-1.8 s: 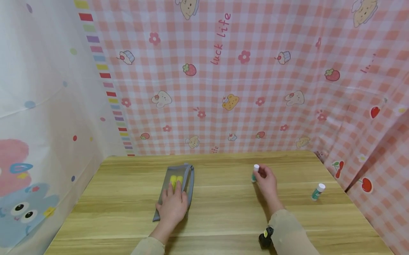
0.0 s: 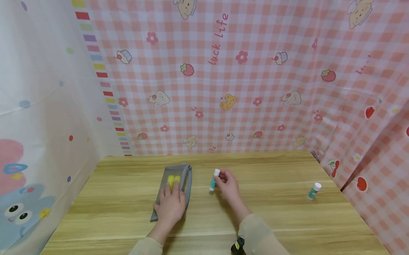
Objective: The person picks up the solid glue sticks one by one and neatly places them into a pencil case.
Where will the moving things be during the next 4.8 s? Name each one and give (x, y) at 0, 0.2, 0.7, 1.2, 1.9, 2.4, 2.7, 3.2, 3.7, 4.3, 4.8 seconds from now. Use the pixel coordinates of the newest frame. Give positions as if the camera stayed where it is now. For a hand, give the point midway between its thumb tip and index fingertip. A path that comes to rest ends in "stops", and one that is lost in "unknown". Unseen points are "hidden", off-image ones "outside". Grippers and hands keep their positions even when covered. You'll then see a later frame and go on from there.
green glue stick with white cap: (214, 180) (209, 181) (200, 185) (192, 186) (189, 188) (188, 189) (188, 189) (188, 190) (185, 189) stops
right hand: (215, 172) (210, 173) (201, 176) (193, 177) (189, 179) (188, 181) (188, 182) (188, 182) (189, 182) (189, 184) (195, 183)

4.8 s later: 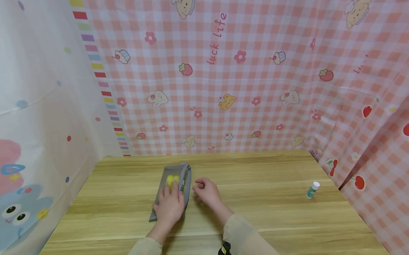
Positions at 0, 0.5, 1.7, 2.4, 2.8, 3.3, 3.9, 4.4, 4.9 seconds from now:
right hand: (194, 182) (202, 180) (230, 174) (256, 174) (271, 174) (292, 173) (310, 174) (313, 176) (310, 181)

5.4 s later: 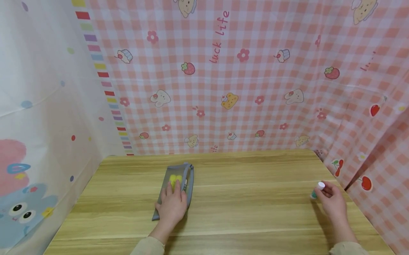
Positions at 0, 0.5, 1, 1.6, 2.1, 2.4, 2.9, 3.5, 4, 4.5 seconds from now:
green glue stick with white cap: (318, 190) (317, 190) (316, 191) (301, 188) (281, 186) (269, 186) (248, 187) (229, 189) (216, 191) (206, 190)
right hand: (313, 183) (313, 184) (311, 184) (297, 182) (279, 180) (266, 179) (246, 180) (227, 182) (215, 183) (205, 183)

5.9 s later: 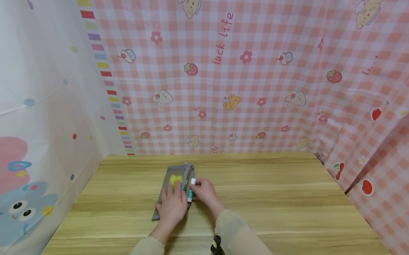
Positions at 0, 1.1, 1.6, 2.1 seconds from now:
right hand: (190, 184) (187, 187) (194, 186) (206, 182)

